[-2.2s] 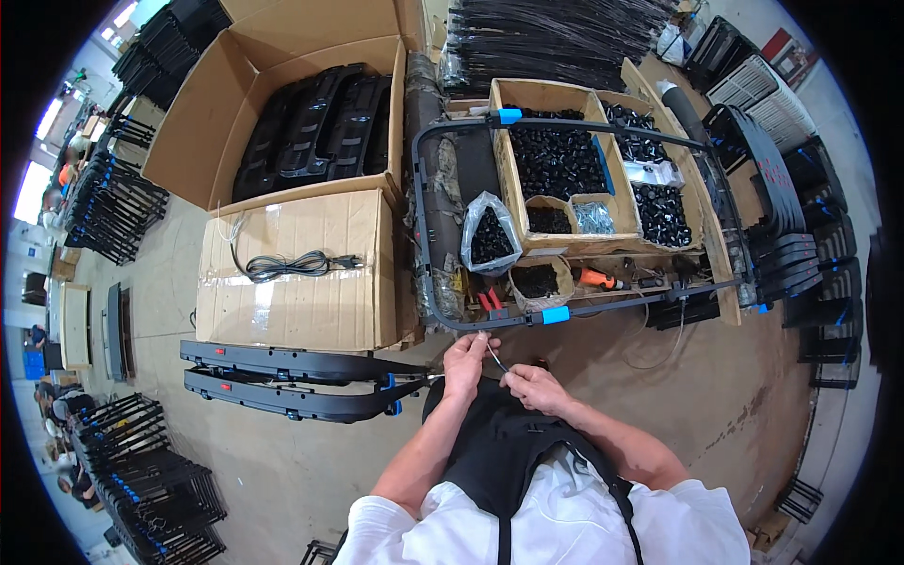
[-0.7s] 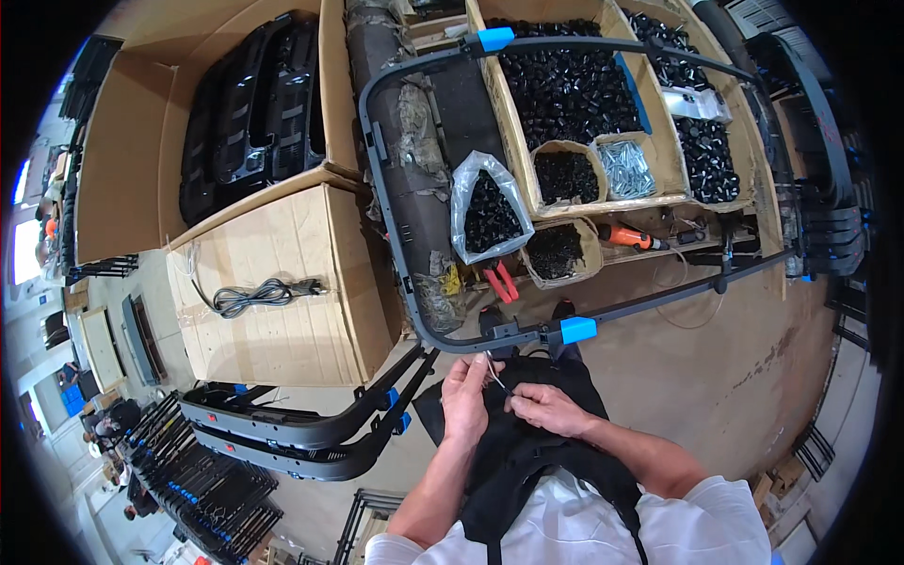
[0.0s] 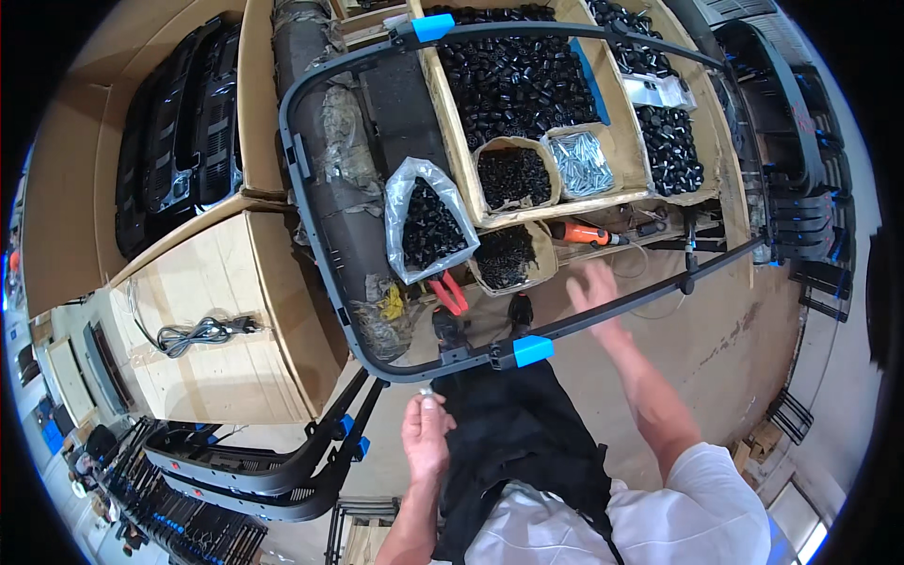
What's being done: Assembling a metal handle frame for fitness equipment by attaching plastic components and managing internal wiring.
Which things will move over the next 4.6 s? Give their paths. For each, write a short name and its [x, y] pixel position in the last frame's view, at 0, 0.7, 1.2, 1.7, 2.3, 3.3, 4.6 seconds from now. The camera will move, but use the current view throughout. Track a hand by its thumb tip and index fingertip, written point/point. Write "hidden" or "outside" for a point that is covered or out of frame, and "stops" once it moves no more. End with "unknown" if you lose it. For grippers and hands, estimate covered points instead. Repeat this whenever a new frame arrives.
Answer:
orange electric screwdriver: [585, 233] [588, 252] [508, 413] [458, 414] [456, 410] [455, 414] [609, 320]
black power cord with exposed wires: [427, 398] [344, 397] [358, 373] [355, 370] [354, 366] [351, 369] [350, 373]
left hand: [428, 399]/[440, 400] [358, 322]/[334, 315] [371, 310]/[350, 302] [373, 310]/[352, 303] [367, 308]/[352, 305] [364, 306]/[347, 302] [365, 322]/[345, 316]
right hand: [565, 285]/[573, 270] [596, 271]/[598, 247] [506, 427]/[513, 409] [457, 423]/[470, 411] [453, 423]/[466, 408] [449, 421]/[462, 410] [600, 326]/[613, 309]

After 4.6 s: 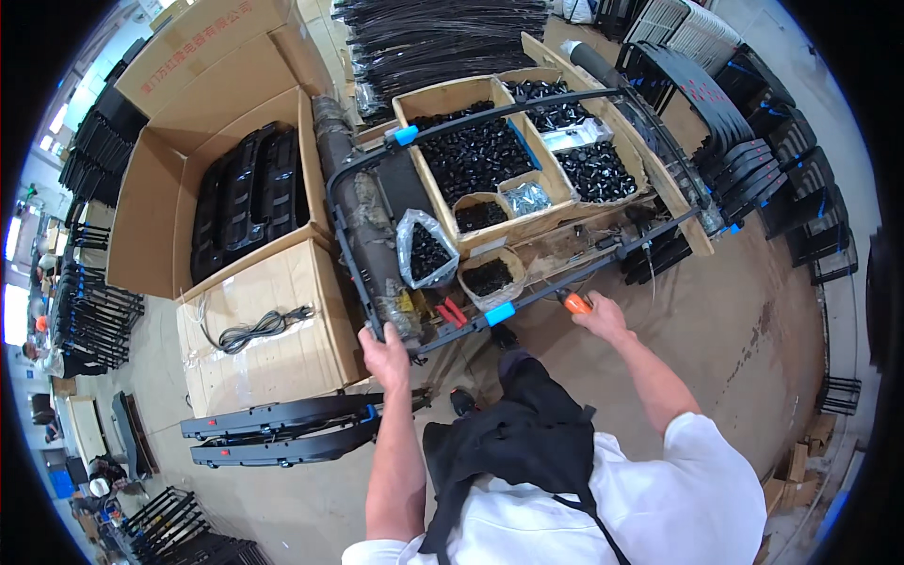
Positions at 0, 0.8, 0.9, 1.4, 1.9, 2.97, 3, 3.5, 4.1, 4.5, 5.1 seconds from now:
orange electric screwdriver: [576, 304] [549, 257] [550, 255] stops
black power cord with exposed wires: [376, 370] [436, 370] [437, 368] [441, 366] [438, 363] [442, 358] [442, 358] [441, 347] [435, 346] [436, 345] [431, 334]
left hand: [387, 325]/[373, 326] [438, 369]/[447, 368] [437, 367]/[446, 364] [435, 363]/[444, 361] [438, 353]/[443, 357] [457, 373]/[461, 369] [456, 374]/[462, 370] [445, 364]/[446, 356] [446, 356]/[454, 353] stops
right hand: [577, 319]/[587, 307] [555, 272]/[552, 248] [558, 272]/[554, 248] [590, 304]/[585, 292] [483, 307]/[476, 301] [422, 318]/[420, 315] [421, 318]/[419, 316] [431, 279]/[430, 277] [421, 298]/[438, 304] [419, 300]/[423, 302] [394, 288]/[410, 296]

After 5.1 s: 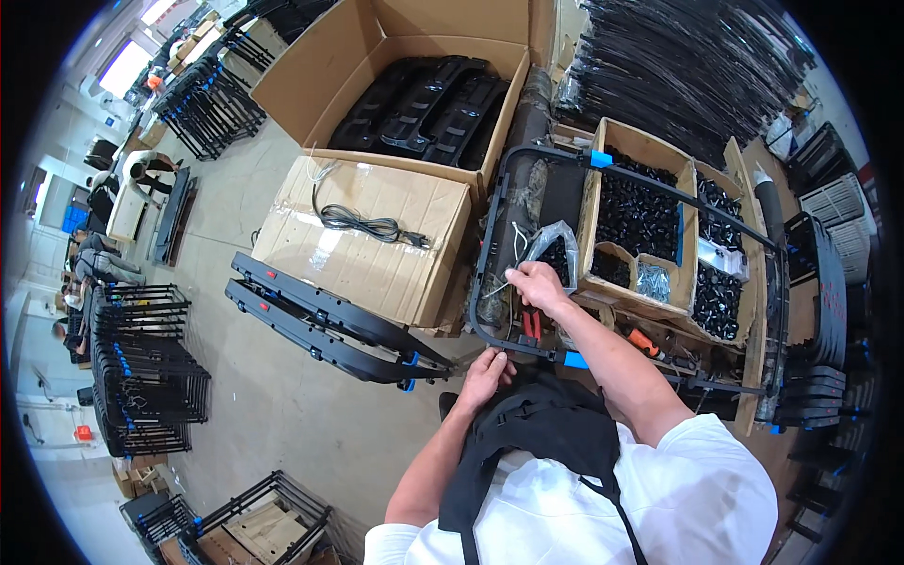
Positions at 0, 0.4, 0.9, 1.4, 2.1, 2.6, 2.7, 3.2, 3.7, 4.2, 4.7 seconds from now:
black power cord with exposed wires: [508, 332] [504, 325] [502, 323] [505, 327] [506, 326] [509, 328] [511, 328] [505, 351] [508, 360] [499, 357] [492, 359]
small black plastic cord clip: hidden hidden hidden hidden [551, 257] [559, 357] [547, 393] [509, 357] [504, 358] [495, 356] [494, 360]
right hand: [509, 274]/[515, 289] [492, 280]/[504, 287] [509, 269]/[519, 276] [552, 273]/[552, 273] [556, 264]/[551, 254] [568, 359]/[565, 349] [555, 389]/[550, 383] [514, 353]/[508, 353] [511, 367]/[506, 352] [510, 363]/[506, 355] [500, 361]/[494, 355]

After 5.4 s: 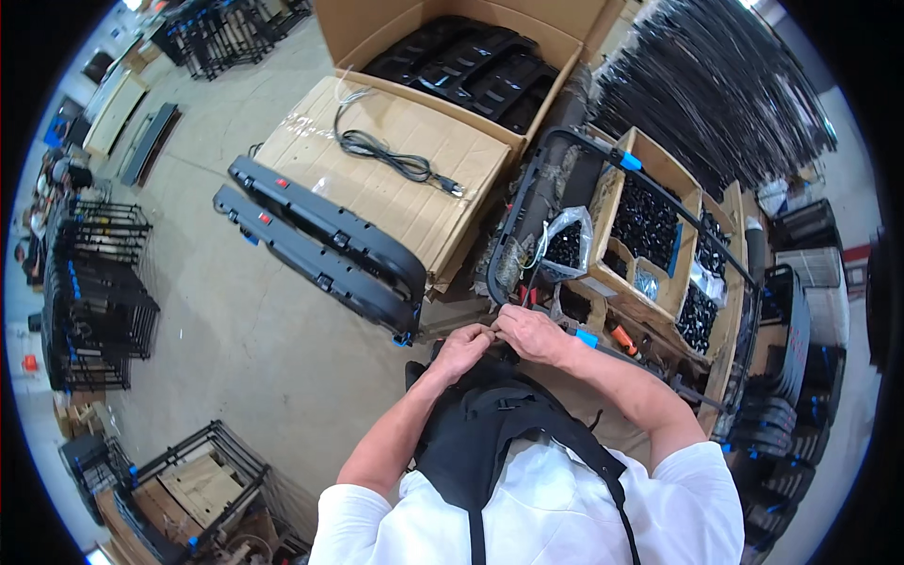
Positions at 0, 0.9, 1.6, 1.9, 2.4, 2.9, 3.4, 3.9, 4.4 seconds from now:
red-handled pliers: [527, 294] [520, 343] [513, 365] [510, 365] [508, 363] [516, 366] [510, 364] [516, 362] [512, 368]
black power cord with exposed wires: [494, 328] [488, 334] [492, 323] [488, 317] [491, 312] [498, 303] [486, 312] [499, 326] [503, 325]
small black plastic cord clip: [494, 326] [485, 340] [493, 328] [489, 321] [507, 320] stops
left hand: [490, 336]/[494, 340] [481, 342]/[485, 349] [491, 330]/[495, 338] [490, 326]/[494, 333] [495, 321]/[502, 329] [499, 295]/[498, 295] [483, 327]/[484, 321] [500, 332]/[495, 325] [504, 327]/[497, 324]
right hand: [502, 339]/[500, 329] [496, 347]/[498, 353] [500, 392]/[516, 355] [498, 391]/[517, 349] [487, 393]/[518, 351] [486, 386]/[520, 348] [481, 382]/[514, 345] [490, 386]/[509, 347] [490, 392]/[514, 344]

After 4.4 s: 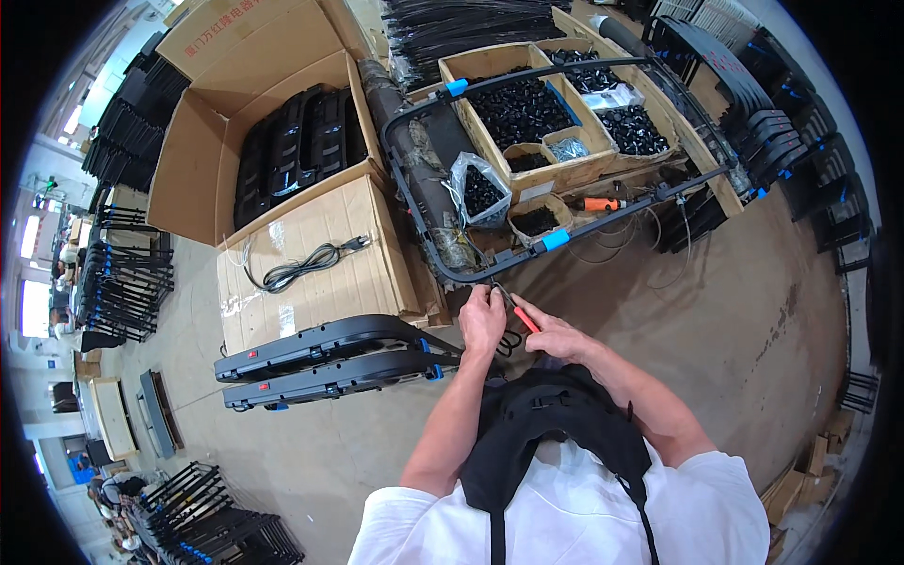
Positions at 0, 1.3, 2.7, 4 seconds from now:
red-handled pliers: [521, 315] [516, 309] [508, 302] [508, 257]
black power cord with exposed wires: [494, 290] [471, 261] [476, 268] [504, 278]
left hand: [495, 290]/[491, 293] [459, 258]/[453, 258] [473, 234]/[463, 243] [475, 234]/[455, 229]
right hand: [530, 346]/[515, 295] [526, 338]/[509, 299] [510, 331]/[500, 282] [507, 277]/[505, 245]

